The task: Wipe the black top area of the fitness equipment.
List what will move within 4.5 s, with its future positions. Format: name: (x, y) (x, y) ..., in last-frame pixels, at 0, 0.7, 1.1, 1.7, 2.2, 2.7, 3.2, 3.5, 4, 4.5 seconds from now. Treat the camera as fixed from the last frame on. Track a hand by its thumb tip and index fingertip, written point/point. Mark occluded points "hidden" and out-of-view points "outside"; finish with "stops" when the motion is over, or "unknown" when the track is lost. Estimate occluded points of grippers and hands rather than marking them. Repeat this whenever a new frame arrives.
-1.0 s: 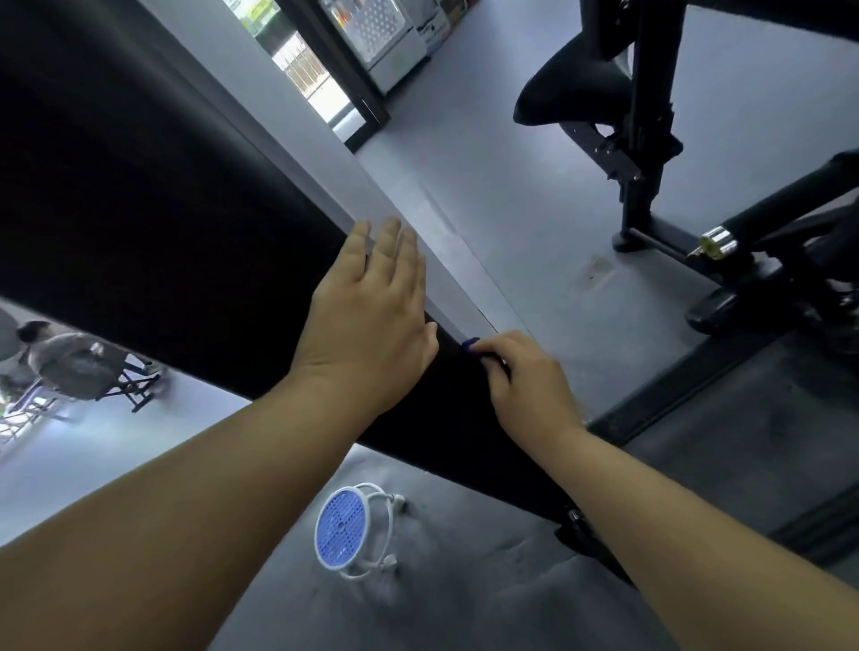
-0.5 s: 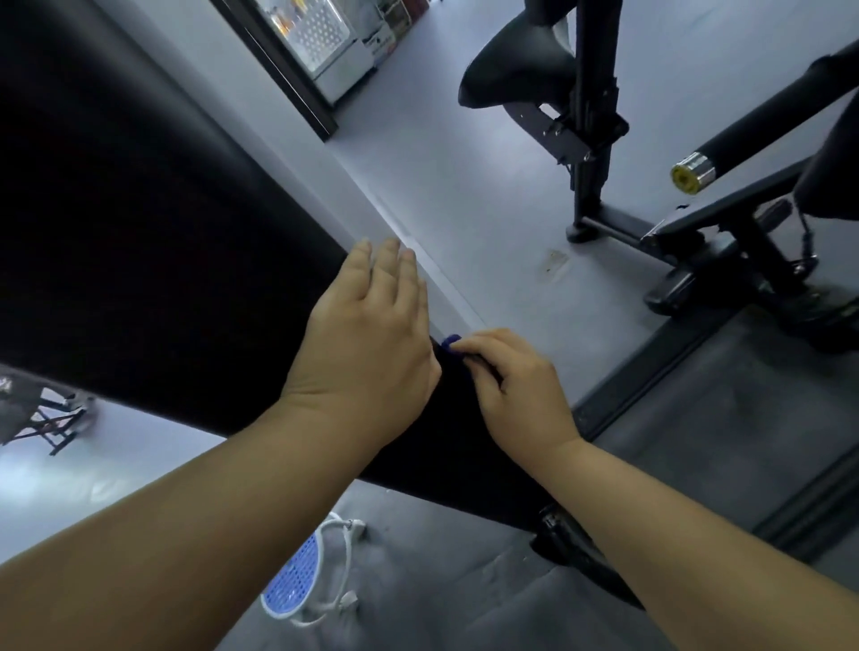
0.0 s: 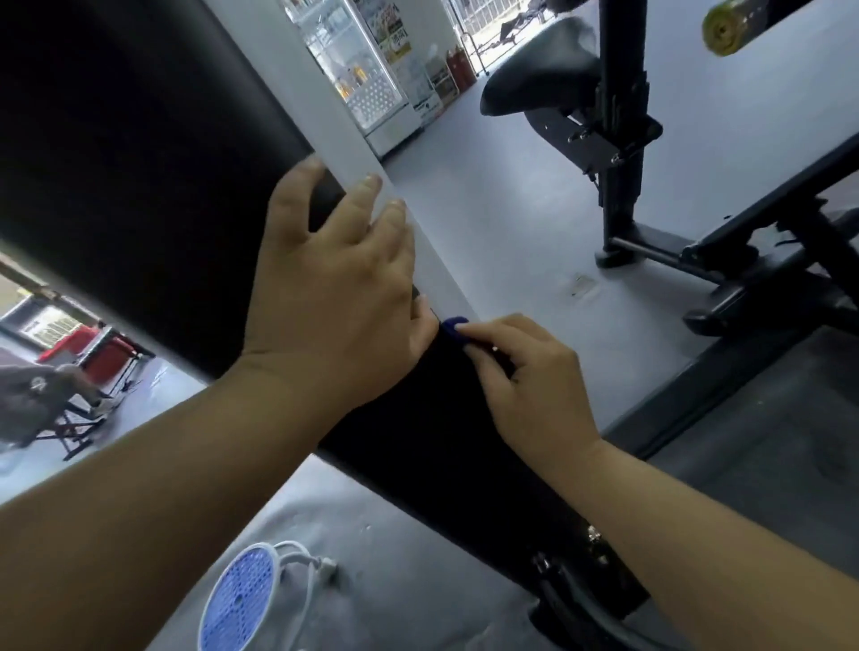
blue cloth: (455, 328) (543, 452) (555, 469) (571, 493) (576, 500) (581, 506) (586, 513) (588, 512) (647, 520) (798, 78)
left hand: (421, 286)/(384, 231) (508, 439)/(482, 390) (521, 437)/(488, 395) (561, 475)/(548, 405) (576, 490)/(556, 434) (575, 487)/(548, 440) (581, 498)/(556, 447) (578, 497)/(552, 453) (606, 509)/(589, 475) (685, 53)/(705, 84)
right hand: (475, 344)/(460, 329) (552, 462)/(536, 453) (567, 480)/(555, 473) (587, 505)/(571, 499) (593, 505)/(574, 494) (592, 513)/(577, 508) (593, 505)/(576, 502) (598, 532)/(593, 523) (632, 503)/(619, 475) outside/(849, 9)

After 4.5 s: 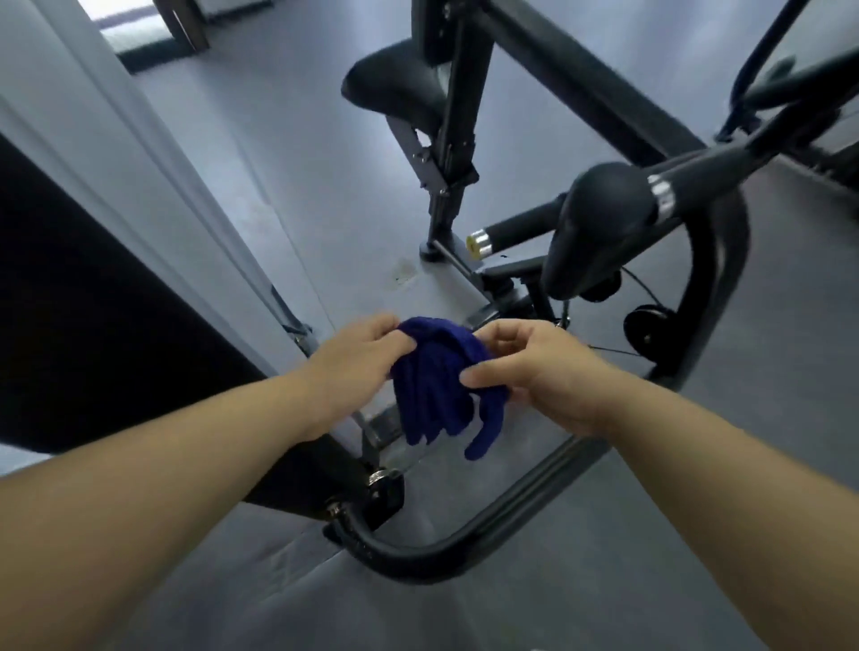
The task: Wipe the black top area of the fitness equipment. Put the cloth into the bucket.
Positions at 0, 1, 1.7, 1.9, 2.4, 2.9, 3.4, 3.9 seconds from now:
blue cloth: (443, 378) hidden hidden hidden hidden hidden outside outside

